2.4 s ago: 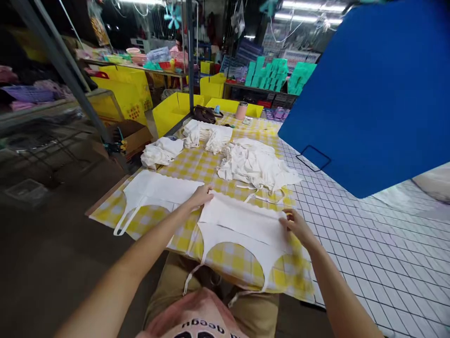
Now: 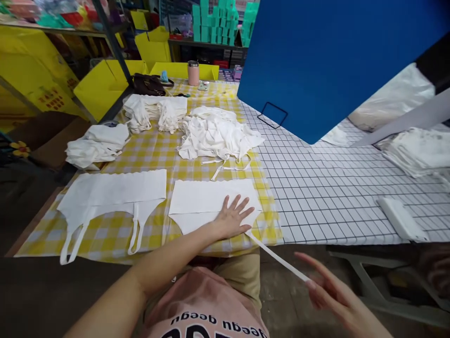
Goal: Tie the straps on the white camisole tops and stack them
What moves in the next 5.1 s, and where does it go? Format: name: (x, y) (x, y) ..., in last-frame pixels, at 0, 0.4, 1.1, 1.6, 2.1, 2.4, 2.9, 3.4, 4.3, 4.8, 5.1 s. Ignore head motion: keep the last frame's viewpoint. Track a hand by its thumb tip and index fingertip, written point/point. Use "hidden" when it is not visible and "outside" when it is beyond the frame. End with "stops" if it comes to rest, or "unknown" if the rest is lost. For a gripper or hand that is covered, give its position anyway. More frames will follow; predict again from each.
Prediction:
left hand: (252, 227)/(254, 208) (251, 228)/(254, 208) (252, 226)/(254, 209) (259, 218)/(259, 218) (251, 219)/(252, 221) (246, 218)/(243, 222) (233, 212)/(235, 210) (234, 207)/(234, 207) stops
right hand: (306, 280)/(292, 266) (328, 268)/(316, 254) (305, 204)/(299, 213) (259, 213)/(258, 223) (255, 217)/(253, 226) (250, 223)/(248, 216) (244, 213)/(243, 216) (240, 204)/(239, 206) (235, 200)/(233, 204) stops

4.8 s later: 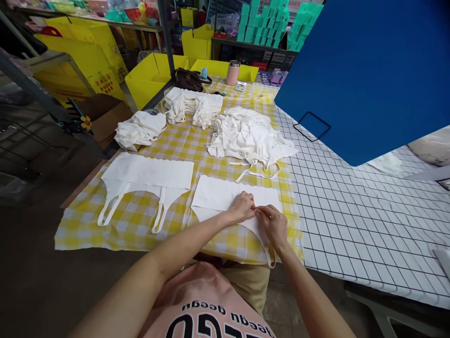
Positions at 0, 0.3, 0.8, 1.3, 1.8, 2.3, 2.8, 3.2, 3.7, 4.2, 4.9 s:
white camisole top: (235, 202) (235, 201) (236, 201) (236, 202) (236, 203) (238, 205) (239, 208) (231, 210) (232, 209) (231, 205) (236, 208)
left hand: (255, 212)/(254, 212) (255, 212)/(253, 213) (254, 212)/(253, 212) (254, 212)/(254, 212) (255, 213)/(255, 213) (245, 219)/(252, 218) (201, 218)/(212, 211) (201, 237)/(214, 232) (202, 244)/(214, 232) (203, 247)/(216, 232) (226, 215)/(228, 220)
right hand: (259, 208)/(255, 211) (258, 208)/(254, 210) (257, 209)/(254, 210) (261, 211)/(257, 213) (263, 215)/(261, 217) (265, 252)/(261, 258) (227, 275)/(226, 269) (197, 266)/(195, 285) (255, 233)/(248, 245) (265, 198)/(260, 201) (231, 214)/(227, 197)

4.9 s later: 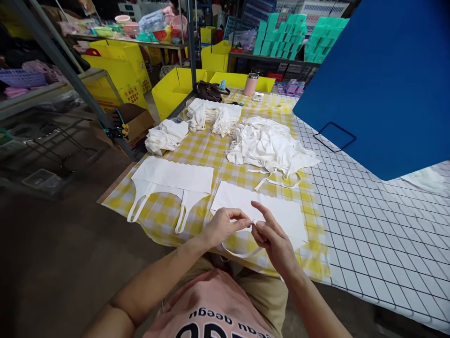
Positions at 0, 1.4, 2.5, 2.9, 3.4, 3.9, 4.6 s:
left hand: (252, 221)/(253, 226) (234, 219)/(237, 217) (238, 212)/(236, 214) (238, 213)/(238, 214) (235, 215)/(237, 217) (221, 203)/(225, 197) (224, 182)/(223, 183)
right hand: (258, 220)/(252, 203) (242, 213)/(241, 218) (240, 207)/(238, 213) (245, 211)/(243, 217) (242, 225)/(247, 237) (243, 286)/(234, 273) (297, 205)/(297, 206)

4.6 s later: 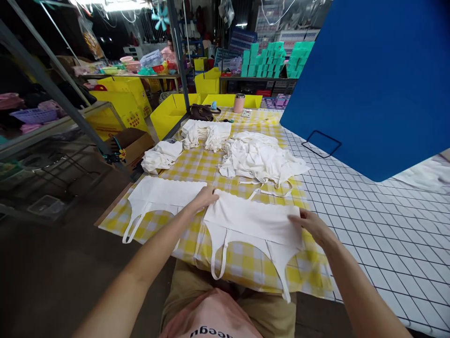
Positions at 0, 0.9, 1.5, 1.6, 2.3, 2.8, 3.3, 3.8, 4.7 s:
white camisole top: (254, 223) (254, 233) (253, 235) (252, 235) (123, 239) (163, 200) (172, 196) stops
white camisole top: hidden hidden hidden hidden hidden hidden hidden (275, 164) (285, 168)
left hand: (216, 196)/(215, 196) (201, 238)/(213, 237) (197, 234)/(211, 233) (194, 231)/(210, 229) (56, 208)/(71, 208) (138, 177)/(138, 182) (148, 177)/(146, 181) (144, 180)/(140, 177) (206, 204)/(211, 199)
right hand: (287, 214)/(289, 215) (302, 267)/(296, 265) (308, 265)/(300, 262) (314, 263)/(306, 258) (189, 238)/(194, 247) (202, 186)/(203, 193) (207, 184)/(208, 188) (219, 186)/(222, 180) (257, 193)/(258, 195)

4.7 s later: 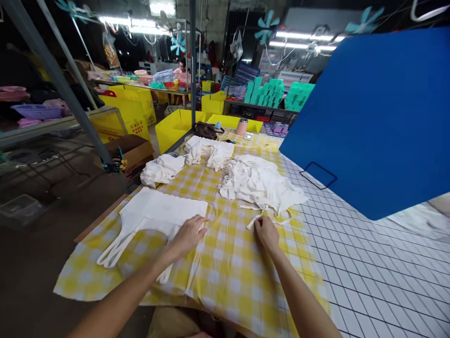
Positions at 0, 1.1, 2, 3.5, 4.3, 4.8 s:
white camisole top: (287, 198) (274, 237) (261, 246) (270, 248) (260, 252) (262, 248)
left hand: (204, 228)/(210, 222) (261, 256)/(253, 258) (232, 212)/(234, 211) (243, 272)/(234, 267) (205, 242)/(203, 238) (212, 251)/(211, 245)

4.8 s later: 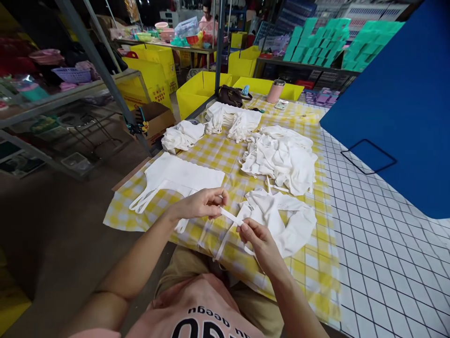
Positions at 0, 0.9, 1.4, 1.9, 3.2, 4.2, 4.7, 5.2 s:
white camisole top: (278, 222) (277, 224) (279, 229) (276, 224) (316, 275) hidden (264, 238) (267, 225)
left hand: (226, 214)/(225, 209) (232, 215)/(236, 206) (280, 213)/(281, 217) unknown
right hand: (239, 223)/(235, 235) (249, 228)/(251, 240) (444, 226)/(430, 229) (322, 169)/(321, 163) (355, 242)/(350, 252) unknown

